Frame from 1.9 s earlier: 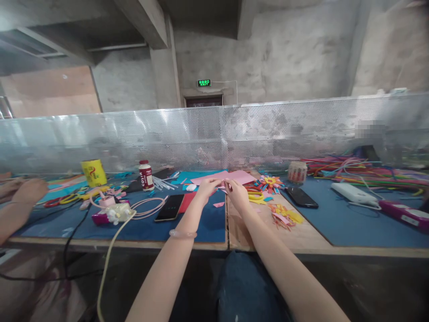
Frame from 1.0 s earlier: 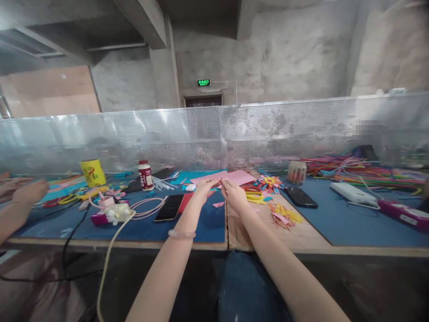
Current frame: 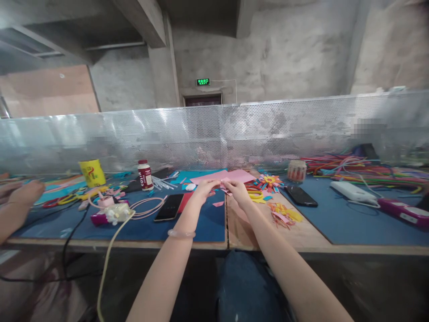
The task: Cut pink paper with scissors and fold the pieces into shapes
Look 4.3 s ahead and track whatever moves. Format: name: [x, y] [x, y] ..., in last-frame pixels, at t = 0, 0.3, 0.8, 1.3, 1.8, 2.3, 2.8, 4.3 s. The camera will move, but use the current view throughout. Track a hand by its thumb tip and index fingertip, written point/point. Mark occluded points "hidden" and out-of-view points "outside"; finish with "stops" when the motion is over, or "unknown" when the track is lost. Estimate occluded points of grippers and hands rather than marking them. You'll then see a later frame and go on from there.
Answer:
small folded pink paper piece: [222, 184] [221, 185] [222, 185] [224, 185] [225, 185] [227, 186] [224, 184] [204, 180]
left hand: [220, 181]/[221, 182] [220, 181]/[221, 183] [221, 181]/[221, 182] [225, 185]/[225, 184] [224, 184]/[226, 184] [228, 185]/[228, 187] [226, 187]/[226, 186] [207, 178]/[209, 179]
right hand: [224, 182]/[221, 186] [224, 182]/[223, 188] [223, 183]/[221, 186] [226, 182]/[226, 186] [227, 180]/[225, 185] [227, 181]/[227, 188] [225, 182]/[222, 185] [231, 180]/[232, 187]

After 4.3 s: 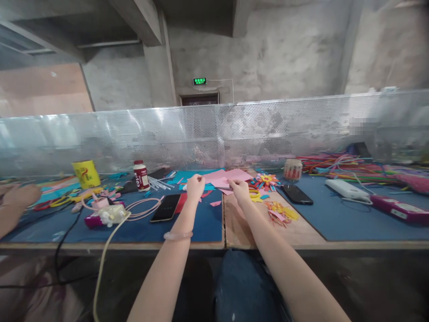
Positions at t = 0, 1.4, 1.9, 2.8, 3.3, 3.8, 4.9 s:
pink paper scrap: [216, 204] [206, 201] stops
left hand: [205, 177]/[206, 179] [214, 190]/[209, 195] [209, 187]/[208, 190] [215, 192]/[212, 198] [215, 194]/[213, 198] [214, 190]/[213, 196] [224, 169]/[229, 168]
right hand: [228, 179]/[230, 186] [218, 188]/[219, 196] [227, 197]/[226, 198] [225, 197]/[224, 198] [227, 194]/[225, 192] [227, 192]/[224, 190] unknown

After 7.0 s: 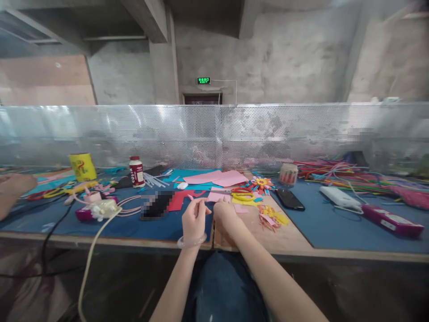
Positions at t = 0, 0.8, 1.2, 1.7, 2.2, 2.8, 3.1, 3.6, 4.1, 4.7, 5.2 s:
rectangular pink paper sheet: [217, 196] [207, 206] [220, 211] [234, 205] [234, 207] [244, 211] [248, 213] [253, 214] [248, 216] [245, 218] [247, 220]
left hand: [204, 202]/[208, 200] [209, 199]/[213, 198] [216, 211]/[218, 199] [223, 193]/[237, 196] [233, 208]/[235, 212] [236, 210]/[238, 205] [240, 212]/[241, 213] [236, 212]/[238, 222] [231, 210]/[232, 208] stops
right hand: [216, 214]/[215, 210] [230, 232]/[212, 221] [236, 209]/[230, 204] [245, 211]/[243, 197] [238, 211]/[243, 198] [241, 210]/[239, 207] [245, 210]/[242, 209] [246, 210]/[243, 207] [242, 212]/[239, 210] [240, 213]/[236, 214] [241, 211]/[238, 209]

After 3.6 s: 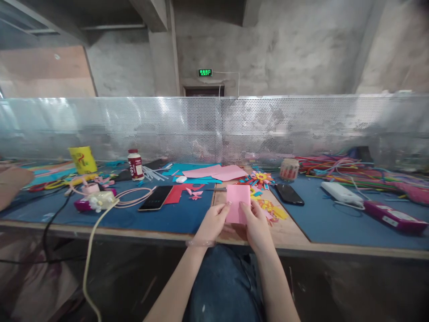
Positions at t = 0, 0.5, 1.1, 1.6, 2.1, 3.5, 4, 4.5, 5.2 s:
rectangular pink paper sheet: [238, 204] [234, 206] [233, 207] [234, 209] [233, 214] stops
left hand: [232, 205]/[234, 216] [227, 203]/[229, 201] [225, 202]/[227, 200] [224, 201]/[226, 201] [226, 201]/[227, 200] [226, 202]/[226, 204] [226, 202]/[226, 203] [225, 202]/[226, 202] [222, 201]/[223, 201]
right hand: [243, 204]/[240, 200] [238, 205]/[236, 203] [237, 207]/[233, 207] [237, 204]/[235, 202] [237, 203]/[236, 200] [239, 208]/[238, 206] [238, 208]/[237, 205] [238, 207]/[237, 205] [237, 205]/[236, 209]

